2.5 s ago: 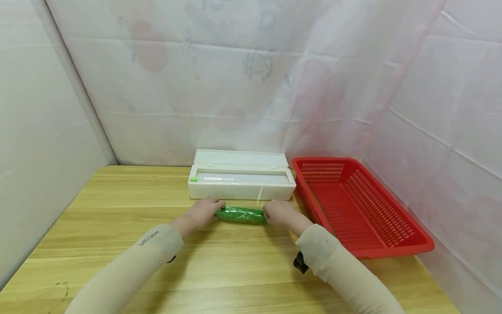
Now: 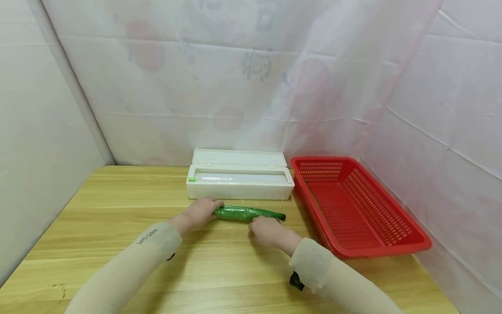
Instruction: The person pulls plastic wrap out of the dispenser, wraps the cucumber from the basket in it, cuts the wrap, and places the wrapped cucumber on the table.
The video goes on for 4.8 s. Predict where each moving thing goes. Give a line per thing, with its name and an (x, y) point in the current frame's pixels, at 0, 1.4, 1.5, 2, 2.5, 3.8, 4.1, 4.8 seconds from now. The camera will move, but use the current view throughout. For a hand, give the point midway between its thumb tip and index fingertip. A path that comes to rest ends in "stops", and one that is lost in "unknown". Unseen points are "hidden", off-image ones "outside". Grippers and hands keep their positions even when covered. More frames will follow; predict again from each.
green cucumber: (244, 214) (241, 207) (241, 207) (241, 207) (242, 202) (241, 197) stops
clear plastic wrap sheet: (242, 202) (241, 198) (241, 198) (240, 198) (241, 196) stops
left hand: (227, 213) (225, 206) (225, 207) (227, 209) (226, 203) (222, 197) stops
right hand: (262, 232) (268, 210) (268, 211) (267, 210) (268, 205) stops

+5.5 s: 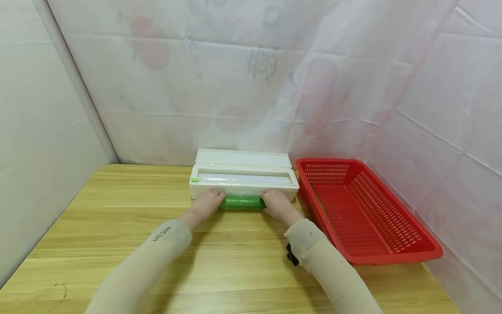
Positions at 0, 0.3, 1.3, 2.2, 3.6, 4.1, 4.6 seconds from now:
green cucumber: (243, 202) (243, 204) (241, 204) (242, 207) (244, 211) stops
clear plastic wrap sheet: (243, 195) (243, 197) (238, 198) (238, 199) (238, 201) stops
left hand: (226, 202) (228, 205) (230, 205) (220, 192) (206, 179) stops
right hand: (272, 207) (271, 208) (252, 207) (252, 207) (256, 215) (256, 216) (252, 218)

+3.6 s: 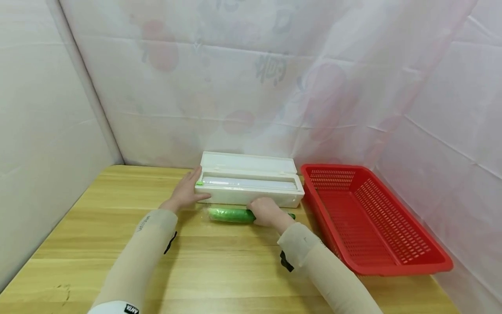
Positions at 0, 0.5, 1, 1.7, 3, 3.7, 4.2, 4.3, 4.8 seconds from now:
small green cutter slider: (200, 183) (200, 183) (200, 183) (200, 183) (197, 185) (200, 185) (206, 186) (206, 186) (211, 186)
right hand: (260, 219) (260, 220) (256, 223) (227, 190) (204, 187) (207, 187) (212, 187) (213, 187) (218, 187)

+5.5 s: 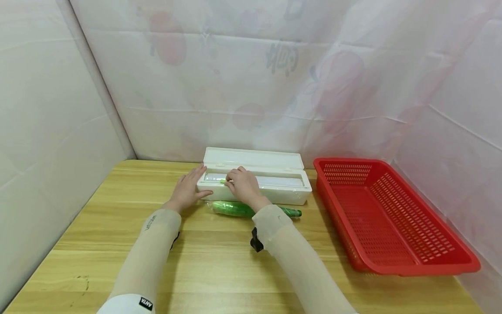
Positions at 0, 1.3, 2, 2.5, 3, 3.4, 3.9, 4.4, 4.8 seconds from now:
small green cutter slider: (224, 181) (240, 183) (248, 183) (247, 182) (252, 183) (251, 183) (254, 183) (257, 183) (267, 183)
right hand: (232, 183) (249, 184) (257, 185) (257, 185) (260, 185) (260, 184) (263, 185) (268, 185) (277, 185)

